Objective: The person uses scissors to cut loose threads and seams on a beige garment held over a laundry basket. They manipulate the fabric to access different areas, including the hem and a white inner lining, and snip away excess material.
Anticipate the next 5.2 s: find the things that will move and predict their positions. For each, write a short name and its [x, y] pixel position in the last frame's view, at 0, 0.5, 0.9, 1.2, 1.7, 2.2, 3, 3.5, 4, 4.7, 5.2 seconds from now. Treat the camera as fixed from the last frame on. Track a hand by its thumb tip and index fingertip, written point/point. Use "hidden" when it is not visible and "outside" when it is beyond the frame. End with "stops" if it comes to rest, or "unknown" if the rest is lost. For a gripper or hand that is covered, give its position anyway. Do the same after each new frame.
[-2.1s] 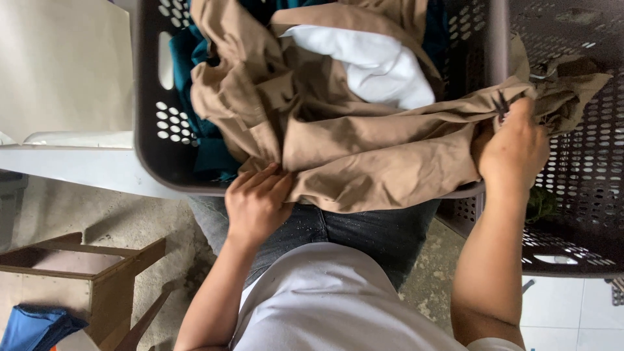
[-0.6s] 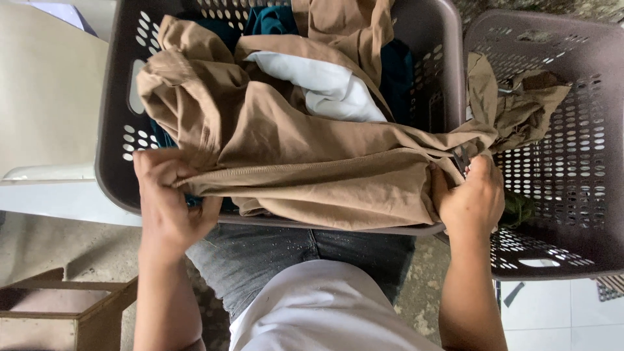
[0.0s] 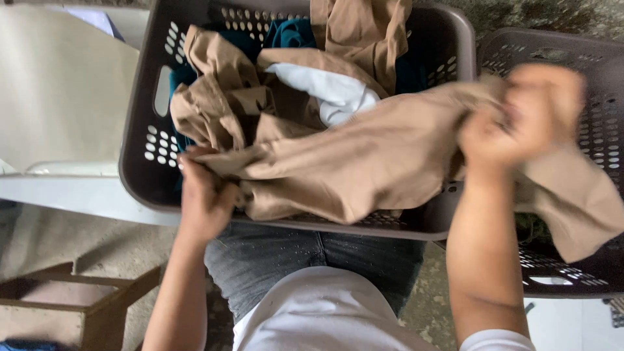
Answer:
beige trousers with white pocket lining: [327, 156] [301, 110] [321, 123] [316, 126] [328, 123] [344, 123] [342, 129] [348, 126] [339, 119] [338, 116] [336, 123]
small black thread snips: [505, 119] [466, 116] [438, 120] [442, 136] [551, 227] [524, 196] [623, 177] [468, 207] [475, 222] [555, 206] [463, 164]
left hand: [226, 186]/[211, 160] [79, 59]/[61, 37] [196, 79]/[218, 50] [381, 121]/[385, 99] [366, 110]/[368, 113] [362, 112]/[368, 108] [339, 101]/[330, 121] [357, 125]/[360, 94] [384, 158]/[384, 158] [366, 163]/[391, 136] [402, 199]/[401, 184]
right hand: [501, 94]/[502, 108] [422, 110]/[462, 124] [396, 116]/[433, 119] [403, 118]/[438, 138] [499, 178]/[529, 224] [483, 163]/[515, 203] [572, 149]/[587, 185] [444, 182]/[466, 214] [458, 183]/[467, 215] [518, 176]/[535, 217] [414, 162]/[439, 181]

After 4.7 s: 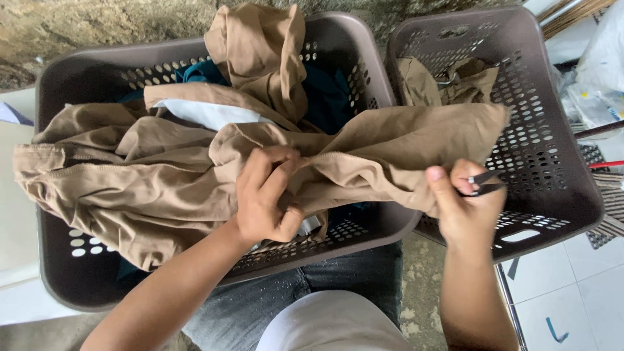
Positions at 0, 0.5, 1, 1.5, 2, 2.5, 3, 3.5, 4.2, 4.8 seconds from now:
beige trousers with white pocket lining: [253, 156] [251, 166] [238, 166] stops
small black thread snips: [484, 183] [386, 171] [344, 173] [399, 227] [343, 217] [341, 212] [338, 209] [347, 212] [338, 210] [344, 210]
left hand: [296, 196]/[309, 163] [339, 224]/[335, 208] [331, 235]/[336, 201] [312, 208]/[323, 199] [322, 210]/[321, 198] [326, 210]/[320, 199] [328, 209]/[323, 197] [320, 207]/[321, 195] [319, 211]/[323, 200] [324, 211]/[326, 195]
right hand: [444, 163]/[471, 199] [340, 182]/[371, 193] [359, 177]/[325, 195] [399, 239]/[395, 224] [346, 225]/[349, 210] [348, 218]/[349, 208] [344, 216]/[348, 206] [351, 219]/[356, 205] stops

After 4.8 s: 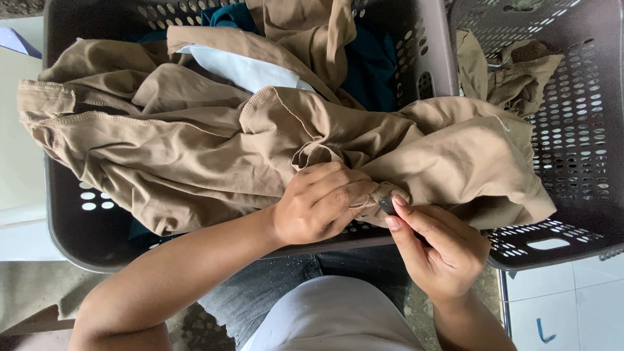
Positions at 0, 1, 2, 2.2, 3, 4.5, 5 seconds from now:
small black thread snips: [386, 205] [383, 203] [380, 205] [379, 204] [379, 203] [379, 201] [423, 201]
left hand: [366, 204]/[370, 185] [369, 205]/[369, 189] [371, 207]/[363, 193] [370, 206]/[364, 191] [368, 204]/[364, 194] [371, 203]/[367, 193] [366, 185]/[370, 157]
right hand: [392, 212]/[399, 202] [387, 214]/[392, 205] [386, 217]/[395, 205] [384, 215]/[394, 205] [382, 213]/[394, 201] [384, 211]/[389, 201] [392, 188]/[400, 189]

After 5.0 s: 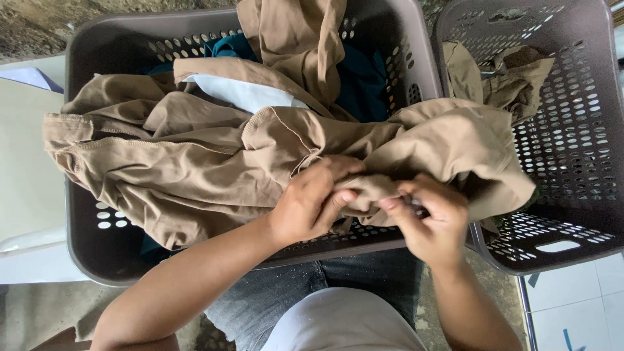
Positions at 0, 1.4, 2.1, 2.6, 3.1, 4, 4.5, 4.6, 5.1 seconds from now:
beige trousers with white pocket lining: [275, 153] [259, 155] [269, 181] [263, 188] [262, 174] [251, 170] [262, 177] [266, 172] [254, 170]
small black thread snips: [413, 205] [442, 232] [417, 163] [378, 181] [358, 151] [309, 75] [317, 87] [324, 78] [362, 32]
left hand: [356, 192]/[359, 166] [337, 170]/[331, 176] [159, 213]/[169, 209] [212, 252]/[219, 243] [229, 257]/[231, 239] [122, 244]/[100, 238] [116, 262]/[108, 258] [111, 261]/[105, 259] [78, 174]/outside
right hand: [383, 193]/[392, 195] [394, 207]/[439, 221] [410, 168]/[407, 163] [384, 187]/[374, 176] [316, 79]/[316, 92] [300, 77]/[302, 76] [296, 98]/[311, 90] [304, 120]/[313, 97] [340, 64]/[357, 61]

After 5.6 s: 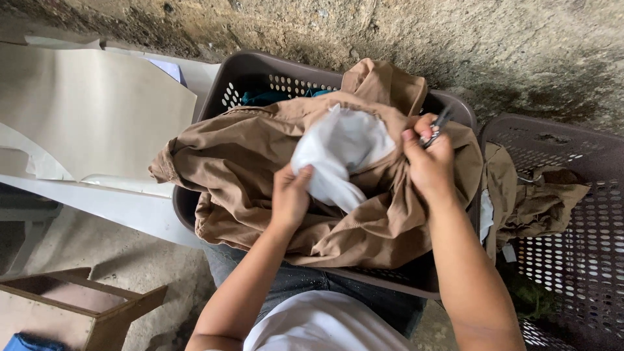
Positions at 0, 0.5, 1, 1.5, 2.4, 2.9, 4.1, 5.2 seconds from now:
beige trousers with white pocket lining: [322, 185] [318, 190] [304, 175] [330, 182] [318, 190] [319, 184] [307, 181] [308, 179]
small black thread snips: [436, 128] [433, 123] [397, 166] [465, 116] [420, 125] [415, 136] [370, 205] [340, 231]
left hand: [307, 167]/[314, 171] [276, 170]/[300, 153] [365, 166]/[365, 93] [334, 119]/[329, 130] [345, 182]/[354, 146] [341, 123]/[337, 139] [331, 121]/[324, 117] [290, 99]/[302, 109]
right hand: [405, 132]/[421, 139] [411, 122]/[420, 137] [376, 156]/[392, 169] [429, 127]/[446, 127] [383, 132]/[406, 139] [379, 142]/[407, 150] [346, 183]/[359, 195] [326, 197]/[336, 204]

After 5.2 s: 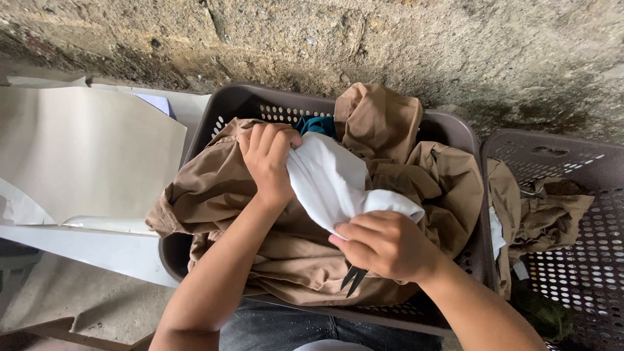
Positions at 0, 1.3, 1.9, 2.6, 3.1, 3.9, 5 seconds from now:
beige trousers with white pocket lining: [312, 219] [318, 224] [319, 212] [313, 211] [317, 209] [315, 217] [323, 210]
small black thread snips: [354, 279] [456, 148] [436, 148] [404, 164] [417, 158] [433, 149] [473, 143]
left hand: [287, 133]/[300, 141] [316, 179]/[322, 181] [278, 119]/[279, 135] [257, 106]/[269, 128] [266, 111]/[248, 111] [359, 191]/[350, 138] [290, 145]/[299, 121]
right hand: [334, 240]/[346, 247] [415, 142]/[441, 168] [389, 162]/[424, 163] [376, 184]/[407, 173] [376, 184]/[411, 174] [392, 172]/[419, 167] [430, 144]/[450, 158]

